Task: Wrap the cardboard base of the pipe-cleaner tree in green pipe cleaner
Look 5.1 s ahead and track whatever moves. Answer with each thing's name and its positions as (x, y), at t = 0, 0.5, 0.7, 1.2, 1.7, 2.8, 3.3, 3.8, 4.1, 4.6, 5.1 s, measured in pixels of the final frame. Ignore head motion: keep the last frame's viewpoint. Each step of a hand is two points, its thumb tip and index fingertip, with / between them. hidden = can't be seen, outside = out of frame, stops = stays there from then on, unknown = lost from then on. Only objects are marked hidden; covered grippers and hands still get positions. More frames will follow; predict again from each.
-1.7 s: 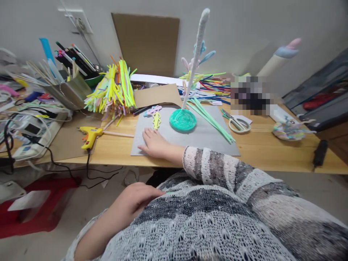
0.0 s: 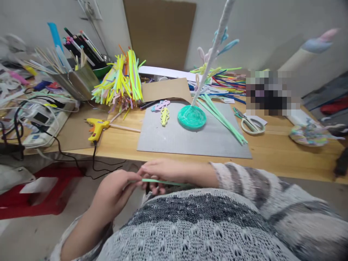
light green pipe cleaner: (163, 182) (151, 148) (167, 149) (171, 150) (174, 150) (177, 149) (174, 145) (169, 148) (172, 146) stops
left hand: (140, 183)/(142, 182) (133, 151)/(134, 150) (135, 154)/(138, 151) (150, 170)/(153, 162) (161, 178)/(161, 171) (139, 156)/(141, 148) (138, 156)/(141, 149) (138, 157)/(141, 149) stops
right hand: (137, 170)/(130, 182) (156, 145)/(152, 147) (156, 148)/(154, 152) (157, 149)/(155, 152) (157, 148)/(154, 150) (157, 150)/(154, 152) (152, 151)/(150, 151) (150, 149)/(150, 153) stops

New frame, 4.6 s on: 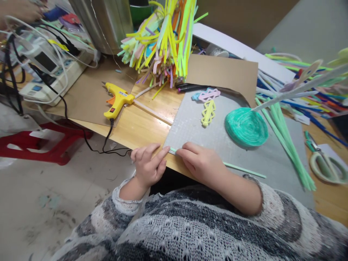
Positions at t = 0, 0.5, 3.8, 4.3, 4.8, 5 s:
light green pipe cleaner: (216, 162) (217, 163) (305, 180) (318, 182) (323, 186) (318, 184)
right hand: (183, 155)/(178, 158) (180, 153)/(177, 156) (292, 135)/(292, 129) (297, 133)/(301, 136) (306, 138)/(297, 139) (294, 136)/(285, 139)

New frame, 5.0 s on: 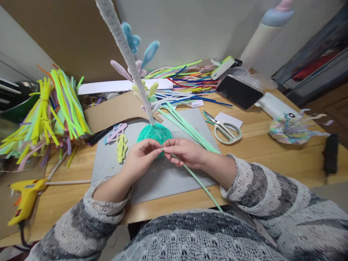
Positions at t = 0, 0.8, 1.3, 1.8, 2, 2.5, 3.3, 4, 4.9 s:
light green pipe cleaner: (194, 175) (185, 175) (182, 178) (183, 174) (185, 177) (179, 178) (225, 177) (210, 178) (217, 167)
left hand: (164, 149)/(162, 147) (160, 149)/(161, 149) (159, 146)/(158, 148) (160, 146)/(157, 150) (162, 149)/(160, 151) (158, 147)/(154, 150) (160, 151)/(157, 155) (161, 154)/(160, 159) (162, 155)/(161, 159)
right hand: (162, 150)/(164, 150) (161, 152)/(165, 154) (161, 153)/(160, 159) (160, 151)/(164, 154) (159, 154)/(164, 158) (157, 160)/(162, 156) (160, 156)/(162, 153) (162, 158)/(165, 160) (163, 159)/(166, 160)

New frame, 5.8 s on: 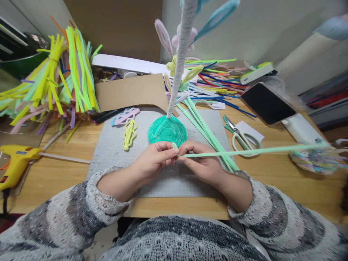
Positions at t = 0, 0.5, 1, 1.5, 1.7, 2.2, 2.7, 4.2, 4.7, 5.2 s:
light green pipe cleaner: (247, 152) (186, 145) (203, 124) (215, 124) (216, 127) (219, 133) (217, 135) (226, 136) (201, 124) (214, 131)
left hand: (180, 151)/(175, 155) (181, 162)/(174, 163) (181, 156)/(173, 155) (181, 156)/(177, 150) (180, 154)/(175, 144) (176, 151)/(175, 151) (175, 151)/(175, 151) (180, 151)/(177, 156) (181, 150)/(175, 157) (182, 150)/(174, 155)
right hand: (178, 157)/(180, 159) (179, 160)/(180, 154) (178, 152)/(179, 147) (181, 147)/(183, 147) (187, 140)/(187, 141) (183, 144)/(185, 146) (183, 146)/(186, 149) (181, 147)/(183, 149) (186, 144)/(188, 143) (186, 148)/(178, 149)

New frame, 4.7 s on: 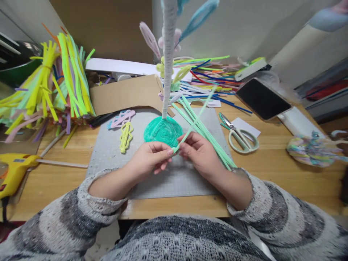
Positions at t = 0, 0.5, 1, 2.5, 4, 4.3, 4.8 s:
light green pipe cleaner: (194, 123) (207, 129) (205, 132) (201, 151) (169, 146) (168, 145) (170, 143)
left hand: (176, 150)/(170, 158) (176, 150)/(169, 156) (177, 154)/(172, 159) (177, 156)/(175, 162) (172, 148)/(166, 147) (169, 144)/(162, 143) (162, 135)/(158, 135)
right hand: (180, 144)/(182, 143) (181, 148)/(172, 150) (179, 151)/(174, 153) (178, 152)/(178, 155) (180, 157)/(167, 147) (177, 157)/(166, 150) (181, 151)/(173, 148)

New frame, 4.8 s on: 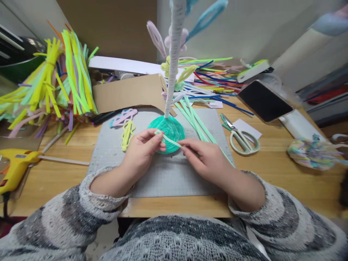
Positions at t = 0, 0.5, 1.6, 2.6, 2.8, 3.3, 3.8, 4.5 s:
light green pipe cleaner: (173, 142) (174, 147) (176, 149) (175, 162) (174, 162) (174, 145) (176, 147) (211, 192)
left hand: (165, 134)/(161, 134) (177, 149)/(172, 149) (172, 145)/(175, 145) (177, 155)/(173, 157) (177, 154)/(172, 156) (176, 145)/(170, 148) (180, 151)/(175, 151) (176, 146)/(171, 152)
right hand: (184, 151)/(176, 147) (175, 154)/(170, 160) (174, 151)/(176, 159) (175, 164)/(180, 174) (174, 163)/(179, 173) (176, 150)/(174, 152) (184, 160)/(180, 157) (175, 157)/(175, 155)

